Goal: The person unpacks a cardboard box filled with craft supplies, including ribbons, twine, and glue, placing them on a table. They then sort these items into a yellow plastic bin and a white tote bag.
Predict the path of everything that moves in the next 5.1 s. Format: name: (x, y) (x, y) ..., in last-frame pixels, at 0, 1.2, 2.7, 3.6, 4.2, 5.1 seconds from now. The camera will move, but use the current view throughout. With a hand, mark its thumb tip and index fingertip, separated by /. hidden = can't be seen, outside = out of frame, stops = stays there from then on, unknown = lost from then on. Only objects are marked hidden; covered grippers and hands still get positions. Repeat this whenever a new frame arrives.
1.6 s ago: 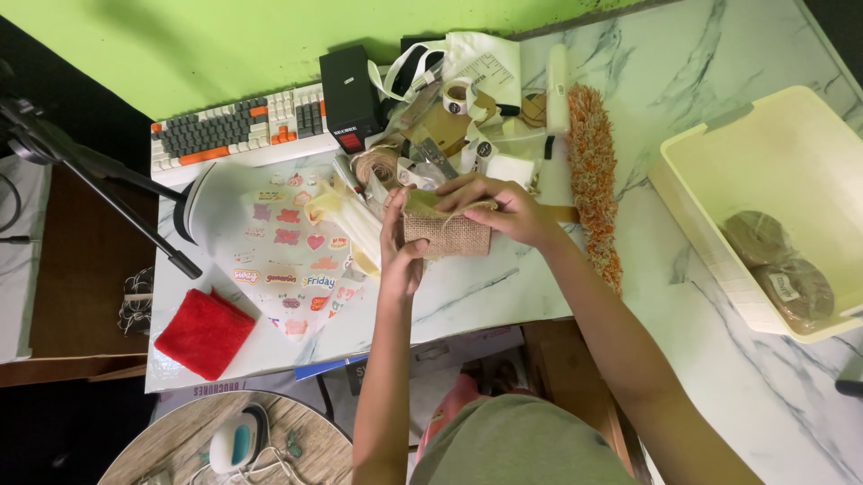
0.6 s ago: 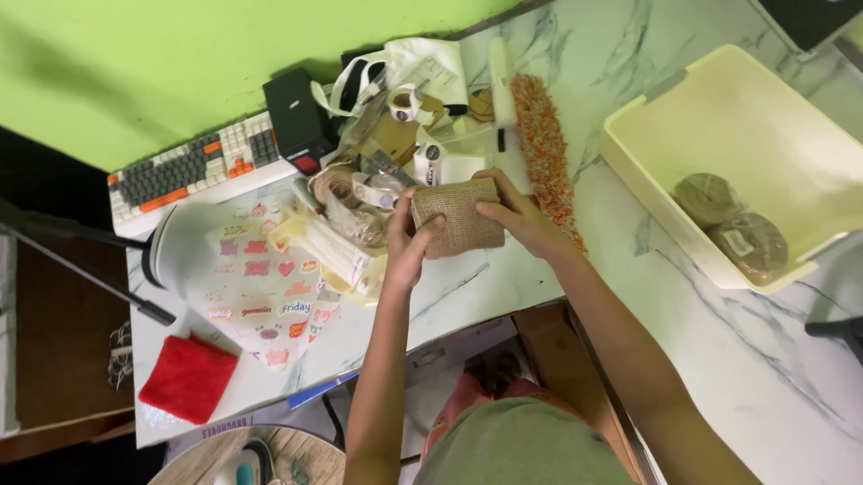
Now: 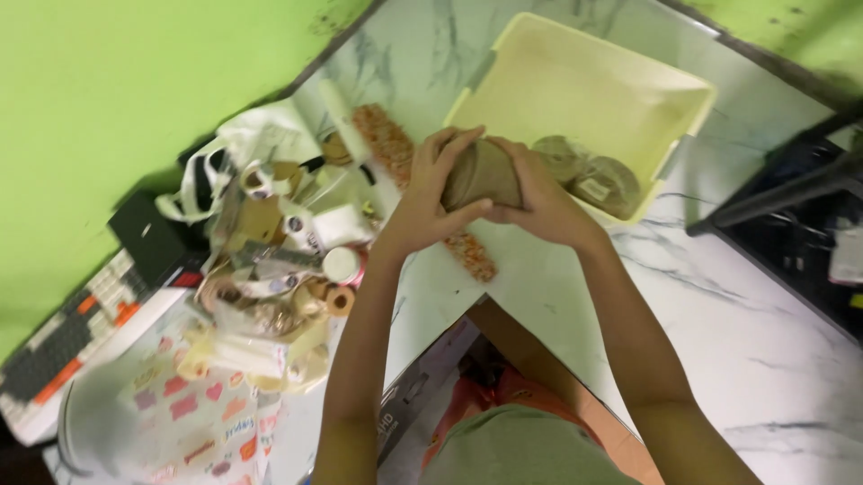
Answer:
large burlap ribbon roll: (481, 179) (639, 131) (651, 112) stops
plastic-wrapped pack of twine rolls: (588, 175) (588, 175) (560, 62) (582, 79) stops
small white packet: (343, 225) (343, 225) (343, 225) (343, 225) (347, 215) (347, 265)
left hand: (485, 201)/(475, 127) (645, 133)/(695, 102) (543, 139)/(530, 111) (516, 133)/(508, 92) (340, 262)/(326, 246) (333, 276)/(331, 258)
right hand: (482, 214)/(491, 135) (645, 177)/(689, 131) (571, 68)/(581, 32) (524, 134)/(528, 80) (352, 251)/(333, 205) (369, 238)/(362, 231)

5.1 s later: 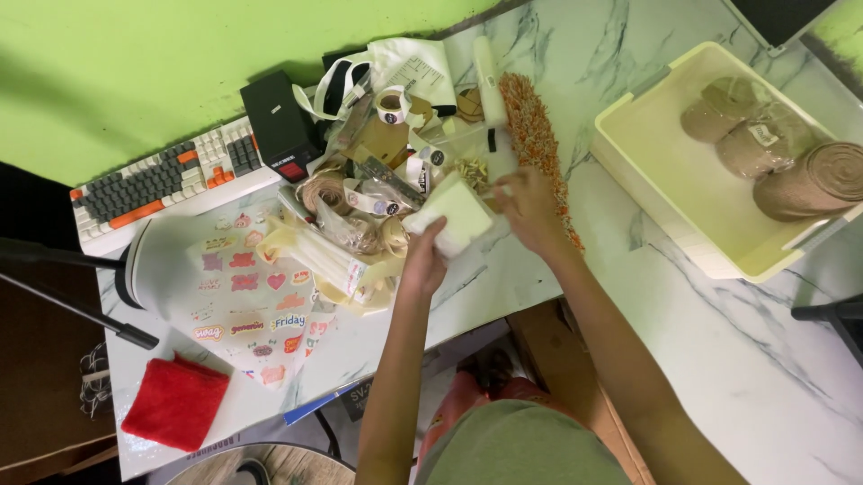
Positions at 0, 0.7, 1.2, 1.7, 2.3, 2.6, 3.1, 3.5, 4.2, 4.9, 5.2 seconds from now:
small white packet: (452, 216) hidden hidden hidden (397, 232) (382, 234) hidden hidden (525, 203) (665, 221) (682, 190)
orange fluffy duster: (539, 155) (396, 238) (391, 238) (385, 249) (413, 195) (415, 187) (383, 254) (390, 225) (567, 180) (559, 211) (559, 211)
left hand: (444, 220)/(441, 203) (334, 237)/(355, 212) (303, 252)/(317, 224) (331, 246)/(346, 241) (365, 239)/(371, 205) (366, 232)/(376, 213) (344, 235)/(360, 224) (373, 227)/(383, 216) (507, 208)/(489, 179) (638, 204)/(649, 180) (646, 163)/(649, 168)
right hand: (492, 198)/(487, 189) (472, 276)/(469, 252) (463, 289)/(457, 272) (471, 279)/(460, 254) (468, 273)/(466, 240) (484, 260)/(485, 246) (466, 299)/(459, 273) (472, 291)/(469, 258) (586, 250)/(590, 231) (669, 212)/(658, 194) (650, 221)/(689, 167)

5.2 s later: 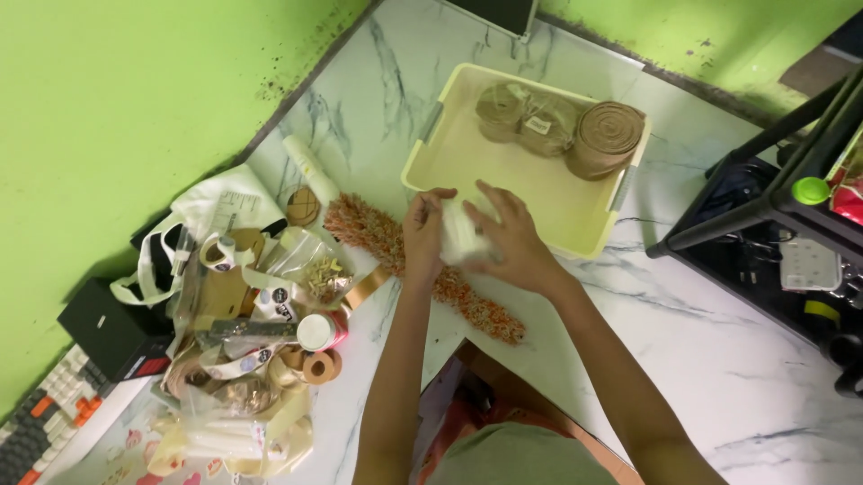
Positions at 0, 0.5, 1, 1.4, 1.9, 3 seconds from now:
plastic-wrapped pack of twine rolls: (526, 119) (526, 119) (528, 95) stops
small white packet: (462, 233) (460, 114) (448, 84) (463, 74) (461, 81) (457, 77)
left hand: (442, 203)/(445, 207) (468, 129)/(443, 86) (454, 105)/(434, 88) (462, 102)/(450, 65) (451, 109)/(448, 74) (437, 104)/(443, 83)
right hand: (465, 260)/(465, 202) (473, 128)/(487, 110) (477, 119)/(475, 98) (476, 116)/(472, 64) (480, 116)/(474, 71) (469, 88)/(469, 78)

